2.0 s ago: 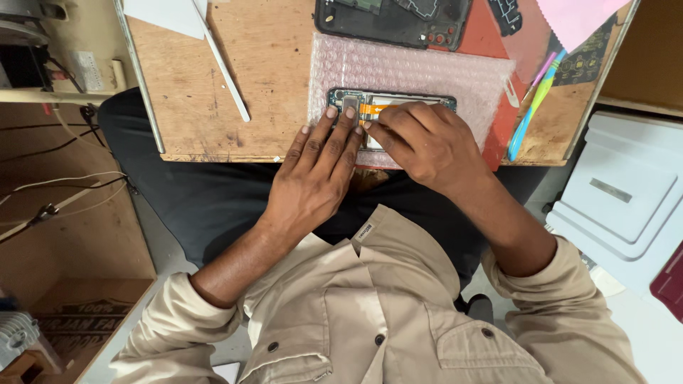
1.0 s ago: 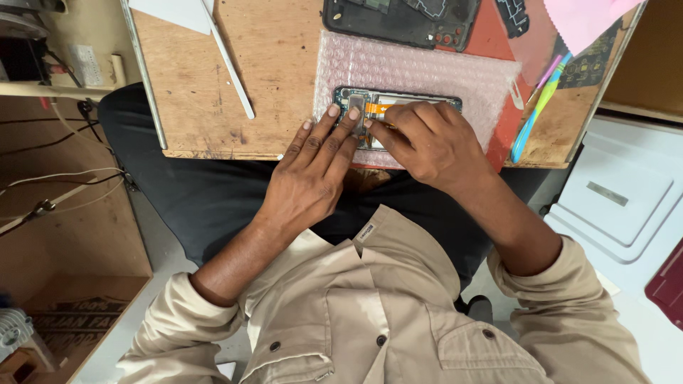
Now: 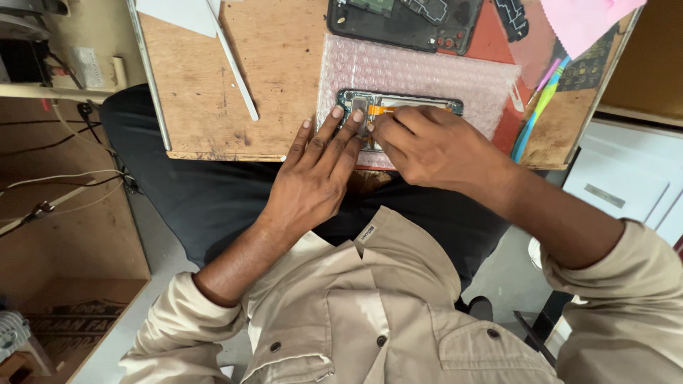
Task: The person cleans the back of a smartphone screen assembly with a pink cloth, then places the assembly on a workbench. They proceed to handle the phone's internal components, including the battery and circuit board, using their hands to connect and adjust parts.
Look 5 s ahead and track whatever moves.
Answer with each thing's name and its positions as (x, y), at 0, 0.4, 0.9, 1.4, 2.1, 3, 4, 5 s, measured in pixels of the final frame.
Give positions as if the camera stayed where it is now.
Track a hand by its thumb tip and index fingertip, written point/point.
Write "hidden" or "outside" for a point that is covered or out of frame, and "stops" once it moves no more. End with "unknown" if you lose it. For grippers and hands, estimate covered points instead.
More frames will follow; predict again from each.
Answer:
left hand: (345, 167)/(354, 138) (347, 168)/(356, 138) (345, 167)/(360, 129) (350, 165)/(364, 122) (400, 174)/(413, 122) (416, 146)/(432, 121) (423, 144)/(437, 125) (417, 160)/(431, 130)
right hand: (397, 148)/(393, 132) (399, 153)/(399, 137) (397, 152)/(385, 130) (429, 144)/(429, 127) (449, 147)/(452, 132) (441, 151)/(442, 138) (440, 148)/(444, 130) (439, 145)/(444, 137)

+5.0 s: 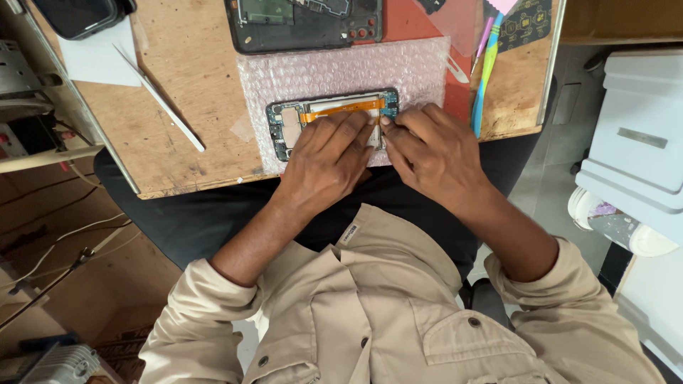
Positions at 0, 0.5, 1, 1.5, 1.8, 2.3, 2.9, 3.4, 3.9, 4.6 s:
left hand: (368, 154)/(370, 121) (340, 165)/(338, 123) (307, 189)/(293, 139) (315, 192)/(310, 149) (306, 185)/(310, 150) (303, 187)/(308, 151) (302, 194)/(304, 149) (294, 197)/(294, 144) (300, 183)/(303, 142) (293, 183)/(306, 139)
right hand: (385, 135)/(386, 126) (394, 139)/(390, 119) (374, 148)/(364, 133) (330, 154)/(311, 141) (334, 159)/(307, 144) (333, 164)/(309, 146) (327, 164)/(304, 147) (337, 172)/(314, 149) (328, 165)/(310, 147) (366, 134)/(362, 105)

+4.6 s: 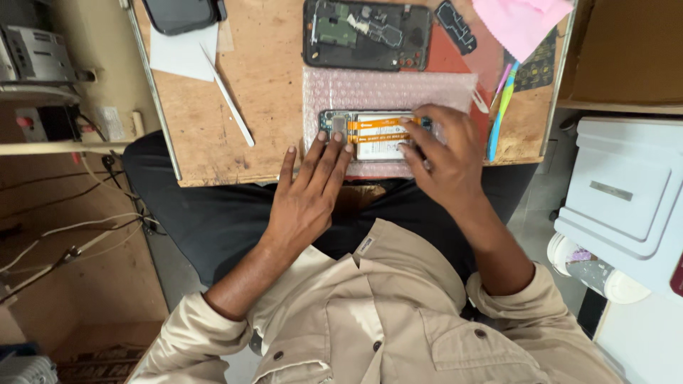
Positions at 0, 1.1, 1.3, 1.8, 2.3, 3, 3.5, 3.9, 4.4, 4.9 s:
small black plastic phone speaker cover: (382, 33) (377, 33) (381, 36) (406, 49) (409, 124) (427, 186) (433, 315) (442, 193) (421, 137) (421, 135)
small whitish tape scrap: (359, 25) (356, 32) (360, 29) (380, 47) (390, 114) (348, 209) hidden hidden hidden hidden
left hand: (326, 187)/(346, 147) (326, 188)/(347, 148) (327, 186)/(347, 148) (324, 181)/(337, 136) (374, 112)/(375, 105) (344, 218)/(337, 210) (403, 324)/(407, 315) (398, 217)/(392, 191) (404, 169)/(400, 115) (405, 163)/(400, 110)
right hand: (400, 148)/(403, 121) (396, 51)/(401, 32) (402, 51)/(406, 40) (430, 48)/(429, 41) (425, 139)/(425, 123) (445, 180)/(443, 164) (447, 307)/(459, 298) (445, 198)/(458, 171) (424, 138)/(426, 110) (418, 136)/(416, 108)

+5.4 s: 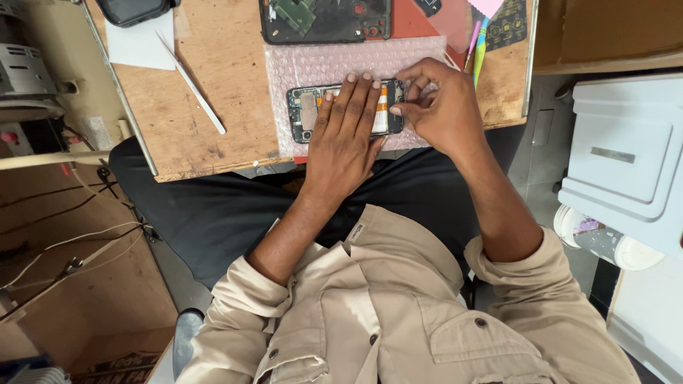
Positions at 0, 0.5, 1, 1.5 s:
left hand: (386, 138)/(374, 82) (385, 138)/(393, 87) (376, 130)/(385, 83) (376, 132)/(390, 90)
right hand: (394, 109)/(398, 81) (397, 121)/(404, 91) (389, 134)/(387, 105) (393, 141)/(389, 115)

